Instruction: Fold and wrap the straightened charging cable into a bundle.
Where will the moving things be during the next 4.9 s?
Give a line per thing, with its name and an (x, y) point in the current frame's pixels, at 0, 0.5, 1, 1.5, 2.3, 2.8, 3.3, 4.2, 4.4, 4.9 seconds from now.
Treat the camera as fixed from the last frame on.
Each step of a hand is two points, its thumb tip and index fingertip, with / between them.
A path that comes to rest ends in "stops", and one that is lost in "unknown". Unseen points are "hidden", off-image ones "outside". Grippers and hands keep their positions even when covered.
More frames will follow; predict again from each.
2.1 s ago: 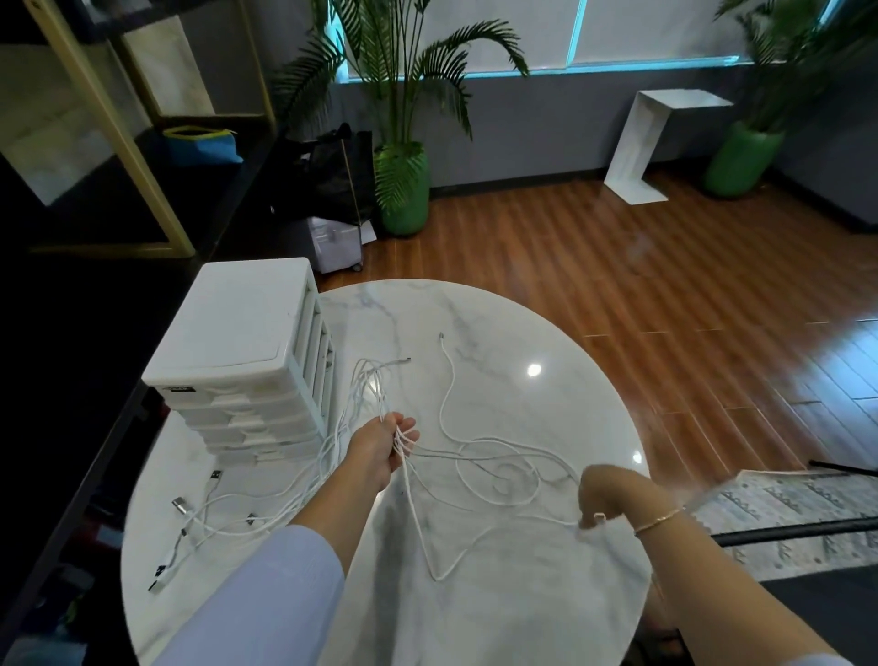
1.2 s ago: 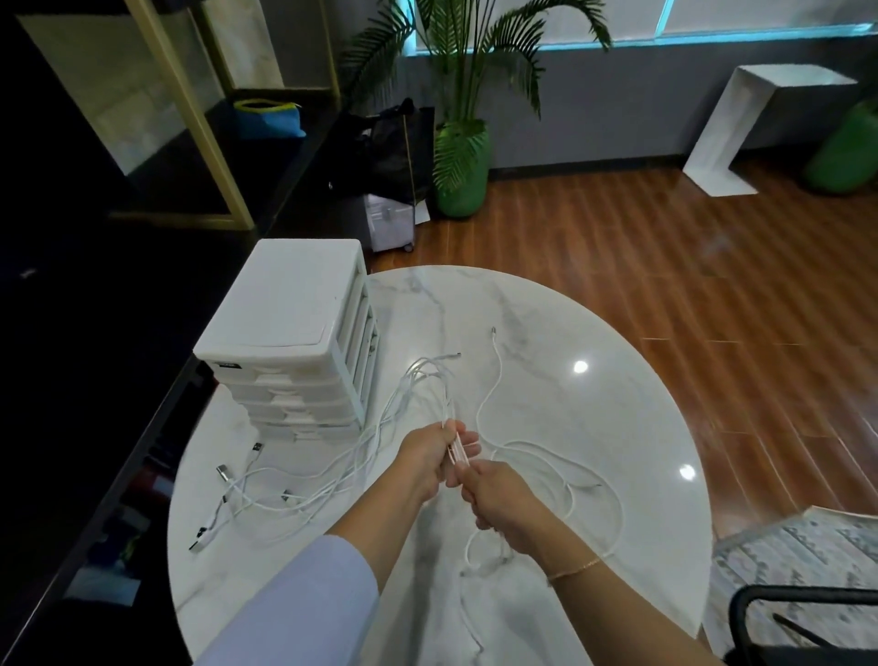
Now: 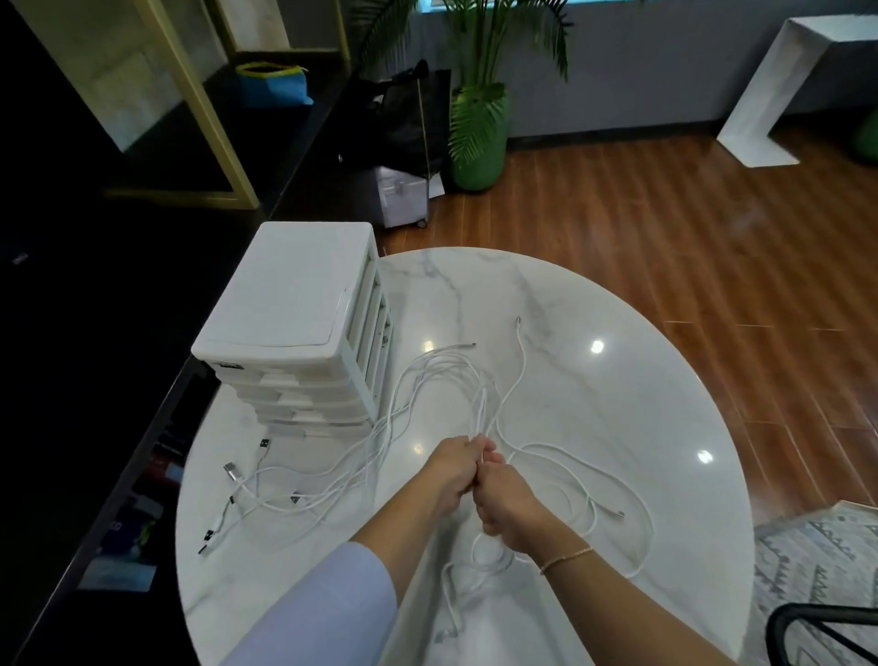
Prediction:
bunch of white charging cables: (473, 428) (467, 439) (459, 429) (438, 417) (430, 430) (438, 433) (456, 456) (444, 465) stops
left hand: (480, 438)/(496, 449) (467, 451)/(480, 459) (460, 417)/(474, 424) (438, 410)/(452, 414) (430, 411)/(442, 414) (438, 416)/(452, 423) (451, 452)/(476, 465) (446, 482)/(454, 495) (443, 474)/(452, 488) (442, 458)/(455, 480)
right hand: (481, 471)/(460, 463) (474, 467)/(457, 483) (466, 475)/(457, 495) (473, 545)/(483, 568) (605, 541)/(618, 497) (453, 472)/(450, 495) (466, 496)/(465, 516) (457, 557)/(453, 577) (461, 546)/(467, 564) (469, 534)/(466, 559)

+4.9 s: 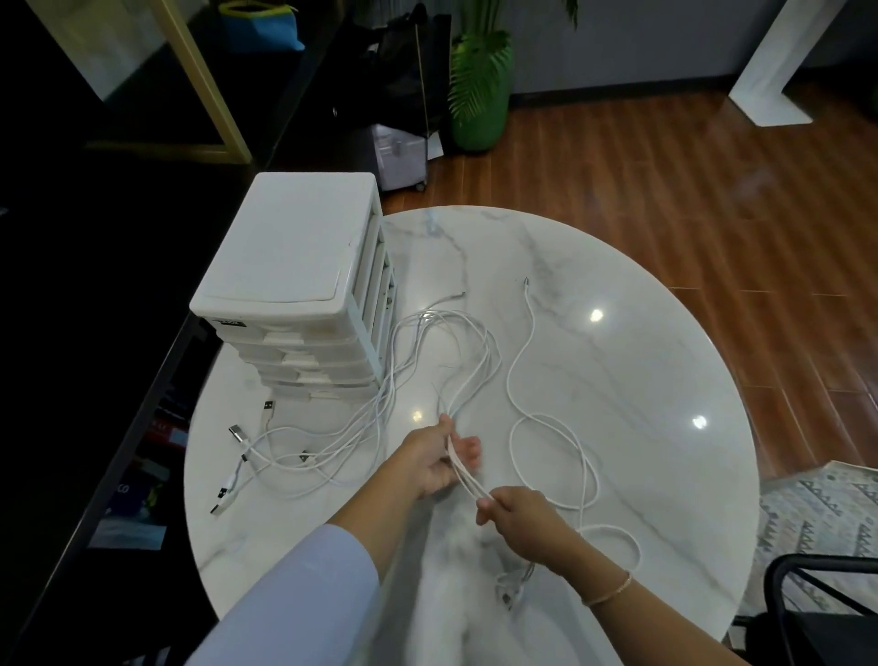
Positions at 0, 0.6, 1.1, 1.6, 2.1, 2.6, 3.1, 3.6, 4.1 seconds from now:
bunch of white charging cables: (449, 426) (450, 440) (458, 448) (453, 460) (444, 455) (461, 461) (467, 464) (451, 463) (454, 473)
left hand: (451, 418)/(464, 439) (464, 459)/(477, 474) (464, 460)/(479, 479) (455, 483)/(463, 499) (449, 461)/(467, 485) (447, 474)/(474, 509) (461, 490)/(470, 517) (442, 490)/(451, 511) (439, 496)/(457, 509)
right hand: (480, 491)/(477, 515) (482, 521)/(475, 547) (481, 546)/(487, 565) (492, 586)/(480, 584) (496, 553)/(509, 603) (496, 566)/(495, 612) (557, 600)/(538, 588) (626, 531)/(642, 545) (646, 478)/(660, 487)

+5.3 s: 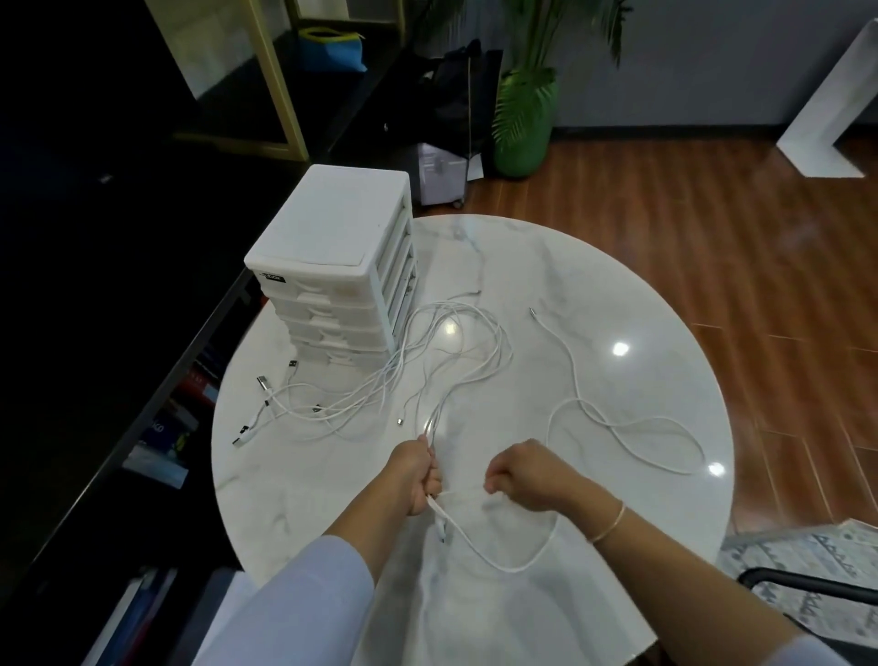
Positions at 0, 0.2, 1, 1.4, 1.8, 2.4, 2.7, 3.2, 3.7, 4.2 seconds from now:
bunch of white charging cables: (434, 419) (446, 417) (435, 414) (423, 420) (419, 425) (426, 421) (442, 402) (468, 380) (463, 380) (461, 383)
left hand: (423, 443)/(436, 449) (436, 435)/(443, 448) (423, 438)/(440, 440) (416, 439)/(427, 456) (413, 448)/(417, 453) (435, 459)/(414, 469) (473, 436)/(443, 414) (551, 397)/(563, 415) (590, 426)/(603, 448) (578, 459)/(591, 481)
right hand: (490, 475)/(483, 482) (519, 435)/(519, 436) (571, 404)/(607, 429) (596, 411)/(590, 420) (594, 406)/(602, 420) (543, 417)/(542, 403) (534, 446)/(562, 427) (550, 464)/(541, 461) (611, 320)/(597, 322) (646, 257)/(628, 265)

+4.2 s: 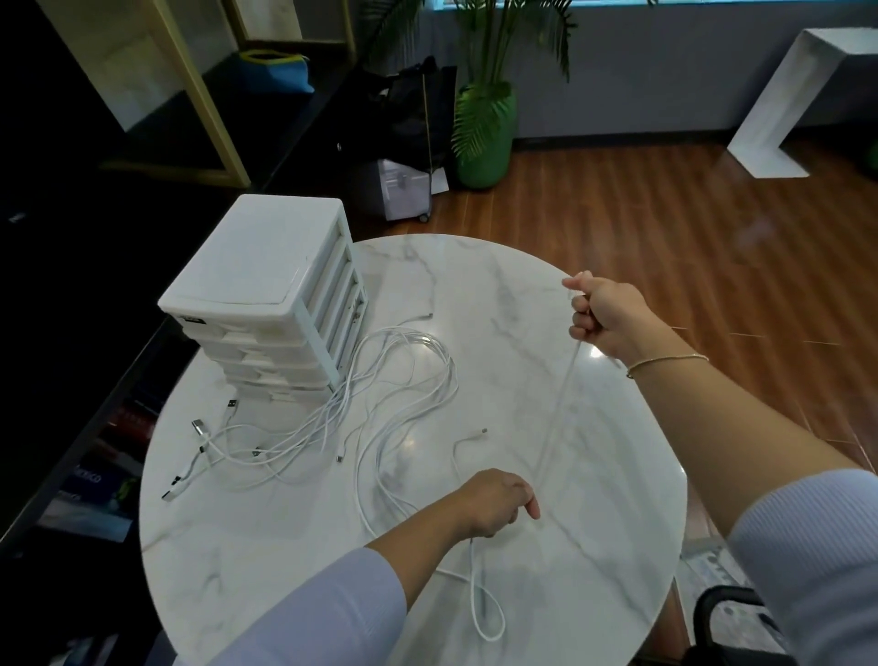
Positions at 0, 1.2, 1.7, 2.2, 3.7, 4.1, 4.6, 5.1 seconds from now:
bunch of white charging cables: (398, 419) (404, 411) (402, 411) (392, 394) (382, 426) (368, 419) (355, 409) (354, 416)
left hand: (522, 492)/(534, 516) (532, 379)/(549, 397) (517, 453)/(530, 476) (531, 294)/(547, 312) (394, 451)/(404, 448) (368, 439)/(358, 423) (342, 458)/(298, 406) (310, 447)/(312, 428)
right hand: (580, 277)/(562, 287) (573, 296)/(559, 297) (603, 276)/(586, 270) (533, 294)/(519, 296) (405, 560)/(429, 538) (420, 461)/(439, 460) (372, 418)/(389, 421) (335, 450)/(294, 412)

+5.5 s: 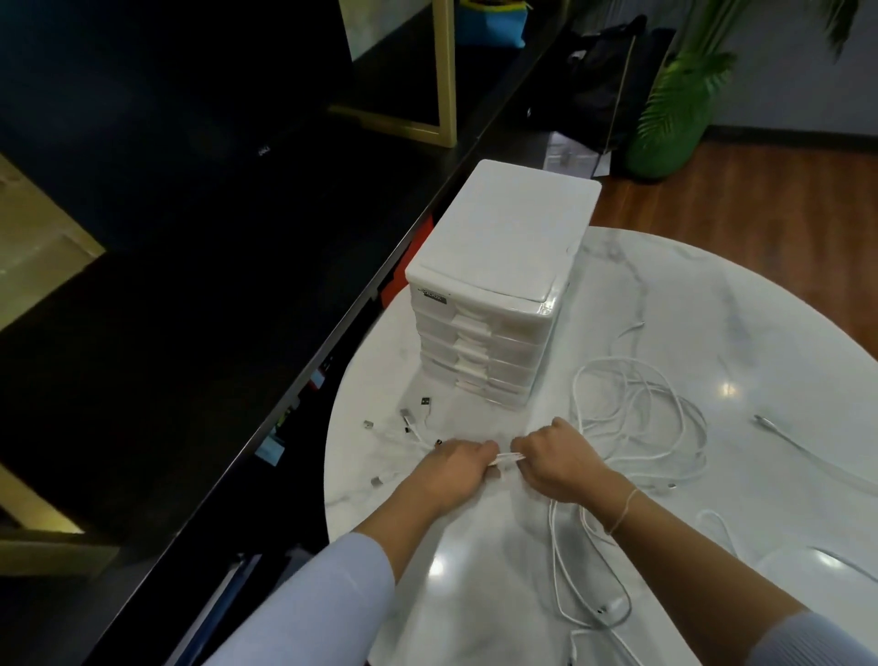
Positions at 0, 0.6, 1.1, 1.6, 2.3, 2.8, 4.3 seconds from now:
bunch of white charging cables: (556, 446) (610, 468) (615, 503) (620, 522) (633, 532) (641, 535) (604, 537)
left hand: (491, 459)/(485, 453) (506, 431)/(527, 410) (483, 423)/(492, 447) (491, 396)/(509, 403) (496, 398)/(516, 385) (519, 400)/(539, 403) (495, 333)/(508, 382)
right hand: (523, 462)/(530, 469) (515, 434)/(522, 452) (503, 476)/(508, 503) (511, 489)/(516, 525) (527, 414)/(515, 427) (525, 402)/(506, 399) (500, 405)/(488, 467)

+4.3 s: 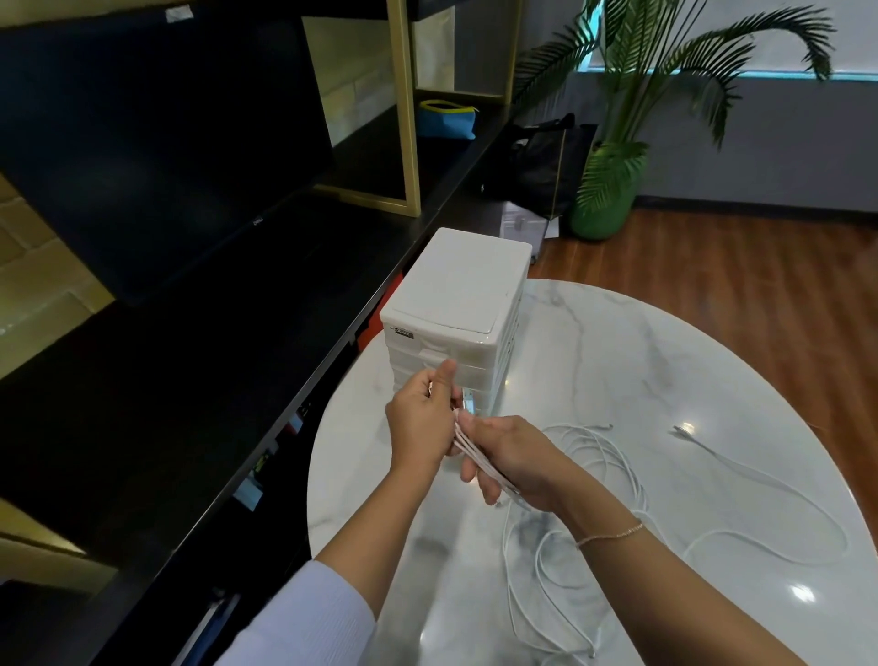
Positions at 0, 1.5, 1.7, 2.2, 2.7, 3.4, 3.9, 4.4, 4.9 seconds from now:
bunch of white charging cables: (535, 501) (519, 498) (513, 493) (515, 401) (546, 453) (540, 466) (545, 467) (588, 437) (606, 443)
left hand: (448, 353)/(459, 390) (429, 382)/(454, 398) (412, 377)/(436, 395) (361, 342)/(381, 359) (416, 327)/(435, 349) (436, 349)/(456, 355) (403, 328)/(425, 338) (412, 325)/(433, 338) (383, 301)/(404, 311)
right hand: (454, 407)/(447, 458) (436, 427)/(431, 441) (431, 437)/(434, 444) (540, 397)/(539, 404) (531, 439)/(530, 415) (470, 429)/(475, 417) (555, 491)/(555, 486) (585, 446)/(590, 430) (630, 417)/(657, 434)

